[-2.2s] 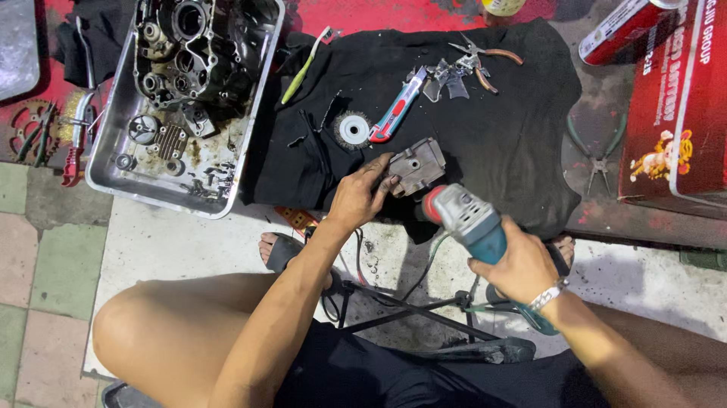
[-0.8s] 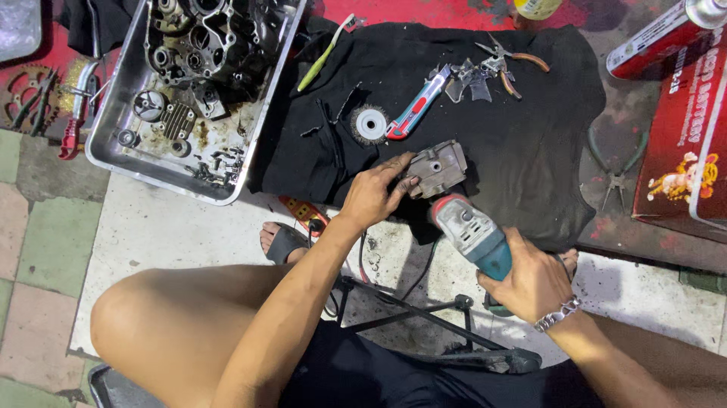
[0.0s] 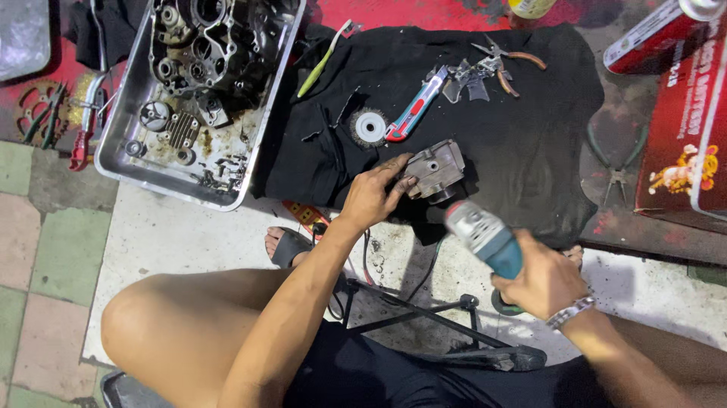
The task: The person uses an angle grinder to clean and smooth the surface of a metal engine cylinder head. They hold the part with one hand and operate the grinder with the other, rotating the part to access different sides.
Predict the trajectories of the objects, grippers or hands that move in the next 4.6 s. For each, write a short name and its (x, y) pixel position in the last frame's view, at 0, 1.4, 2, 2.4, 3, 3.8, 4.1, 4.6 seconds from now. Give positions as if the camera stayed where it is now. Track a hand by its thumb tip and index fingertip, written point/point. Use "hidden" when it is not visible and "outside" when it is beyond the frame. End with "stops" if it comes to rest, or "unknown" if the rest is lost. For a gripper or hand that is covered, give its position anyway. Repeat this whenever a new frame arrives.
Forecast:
teal angle grinder with red wire brush: (501, 253) (526, 187) (537, 180) (524, 180) (529, 176) (522, 176) (516, 194) (516, 194)
finned metal engine cylinder head: (434, 170) (426, 174) (426, 174) (426, 174) (426, 174) (426, 174) (432, 177) (438, 204)
left hand: (410, 181)/(407, 156) (515, 252)/(490, 205) (512, 244)/(498, 196) (510, 250)/(495, 209) (511, 260)/(499, 224) (506, 250)/(500, 219) (452, 207)/(431, 149) (424, 237)/(420, 176)
right hand: (497, 284)/(514, 239) (524, 199)/(514, 204) (456, 284)/(474, 250) (433, 305)/(449, 275) (458, 313)/(471, 290) (467, 300)/(474, 289) (536, 291)/(530, 277) (490, 187)/(450, 203)

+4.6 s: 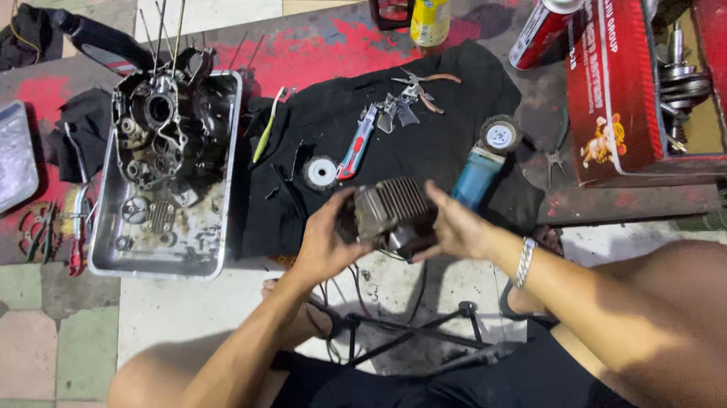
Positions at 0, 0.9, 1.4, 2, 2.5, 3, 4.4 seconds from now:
finned metal engine cylinder head: (393, 213) (399, 222) (393, 232) (398, 230) (390, 239) (384, 235) (378, 201)
left hand: (375, 247)/(355, 192) (365, 243)/(371, 223) (367, 252)/(356, 208) (394, 263)/(383, 242) (388, 258)/(369, 258) (386, 256)/(363, 251) (381, 210)/(352, 203)
right hand: (430, 185)/(405, 210) (431, 238)/(427, 206) (421, 251)/(425, 209) (411, 264)/(406, 212) (410, 269)/(407, 217) (412, 271)/(409, 221) (417, 208)/(421, 200)

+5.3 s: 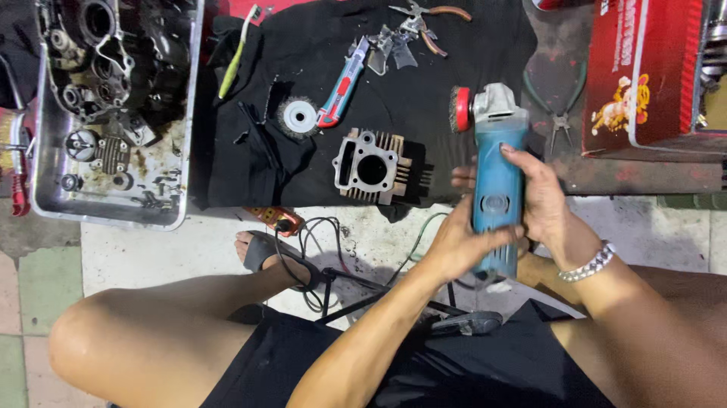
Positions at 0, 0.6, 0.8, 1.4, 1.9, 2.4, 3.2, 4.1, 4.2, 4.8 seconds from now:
teal angle grinder with red wire brush: (498, 172) (533, 212) (513, 212) (488, 215) (490, 205) (495, 192) (500, 174) (509, 177) (512, 182) (502, 206)
left hand: (519, 237)/(495, 196) (530, 365)/(488, 245) (497, 237)/(499, 225) (479, 217)/(497, 220) (478, 209)/(493, 214) (481, 196)/(498, 201) (483, 171)/(500, 181) (495, 174)/(511, 184) (497, 181)/(516, 190) (488, 214)/(503, 224)
right hand: (507, 151)/(479, 163) (531, 213)/(515, 190) (488, 227)/(496, 189) (487, 235)/(496, 199) (484, 225)/(510, 192) (493, 210)/(516, 179) (499, 185)/(525, 160) (505, 186)/(536, 165) (509, 192)/(538, 171) (502, 225)/(528, 197)

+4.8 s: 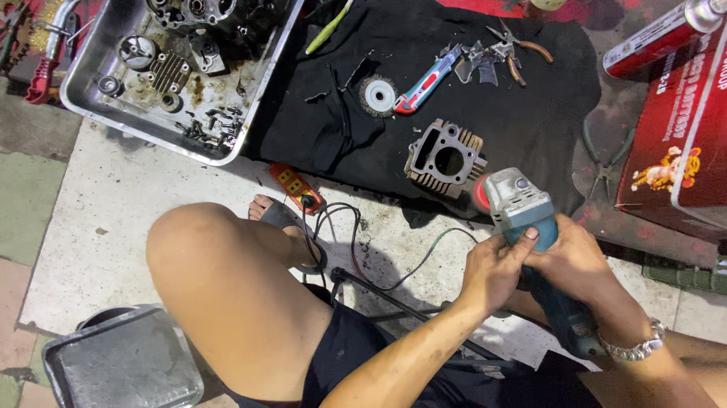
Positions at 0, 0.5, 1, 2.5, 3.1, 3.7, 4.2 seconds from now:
teal angle grinder with red wire brush: (536, 232) (526, 239) (508, 239) (501, 240) (550, 242) (544, 249) (521, 251)
left hand: (532, 234)/(528, 250) (526, 240)/(518, 255) (508, 241)/(505, 253) (503, 243)/(497, 256) (479, 194)/(406, 145) (401, 187)/(481, 148) (504, 262)/(476, 268)
right hand: (520, 252)/(543, 234) (513, 257)/(528, 235) (495, 260)/(507, 233) (493, 261)/(497, 235) (531, 253)/(550, 245) (521, 258)/(538, 245) (496, 264)/(508, 242)

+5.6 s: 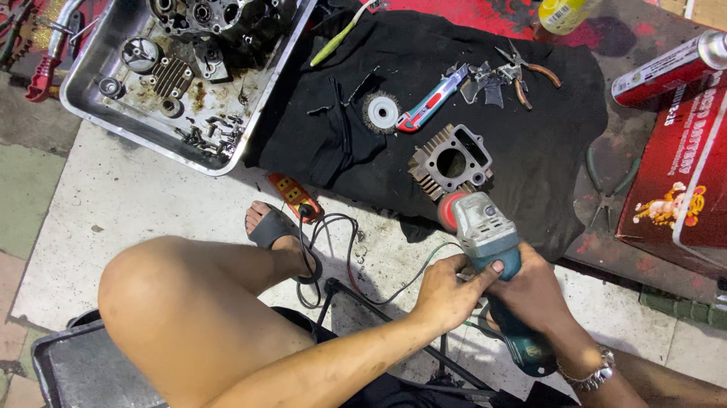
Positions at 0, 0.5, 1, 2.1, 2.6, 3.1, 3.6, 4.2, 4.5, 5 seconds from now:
teal angle grinder with red wire brush: (498, 261) (502, 262) (508, 255) (517, 267) (508, 272) (503, 272) (494, 273) (485, 272) (494, 276) (505, 280)
left hand: (500, 269)/(477, 269) (503, 270)/(485, 273) (511, 261)/(493, 256) (521, 275)/(492, 282) (513, 279)/(487, 283) (509, 280)/(482, 289) (501, 282)/(474, 290) (495, 285)/(476, 282) (503, 292)/(480, 289) (515, 297)/(485, 292)
right hand: (485, 279)/(496, 254) (489, 281)/(504, 257) (495, 269)/(508, 250) (511, 280)/(518, 265) (495, 284)/(507, 263) (493, 288)/(501, 269) (483, 289)/(491, 260) (477, 287)/(490, 258) (484, 292)/(496, 261) (490, 299)/(506, 265)

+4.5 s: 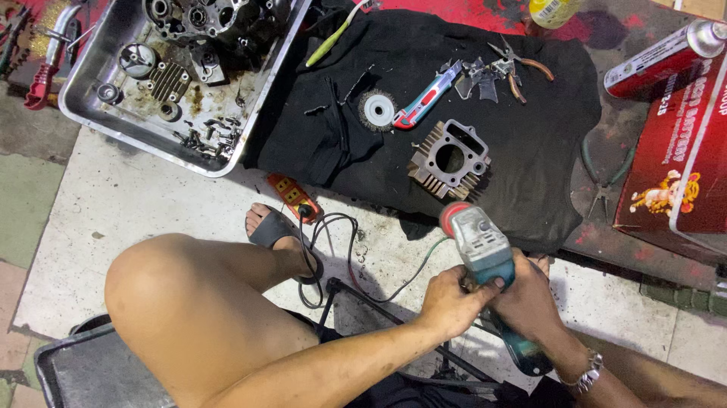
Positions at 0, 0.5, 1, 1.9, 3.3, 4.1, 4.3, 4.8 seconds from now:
teal angle grinder with red wire brush: (492, 270) (503, 274) (526, 268) (509, 245) (511, 245) (528, 261) (529, 262) (519, 264)
finned metal engine cylinder head: (449, 161) (449, 161) (446, 161) (438, 163) (438, 163) (465, 144) (459, 163) (457, 155)
left hand: (501, 285)/(479, 284) (513, 289)/(484, 286) (453, 205)/(427, 123) (507, 253)/(486, 244) (511, 256)/(478, 236) (456, 186)/(450, 103) (449, 199)/(455, 114) (477, 282)/(442, 267)
right hand: (483, 286)/(494, 256) (489, 293)/(504, 260) (503, 274)/(518, 259) (488, 251)/(507, 240) (485, 251)/(511, 240) (506, 258)/(518, 251) (505, 256)/(516, 248) (500, 264)/(508, 252)

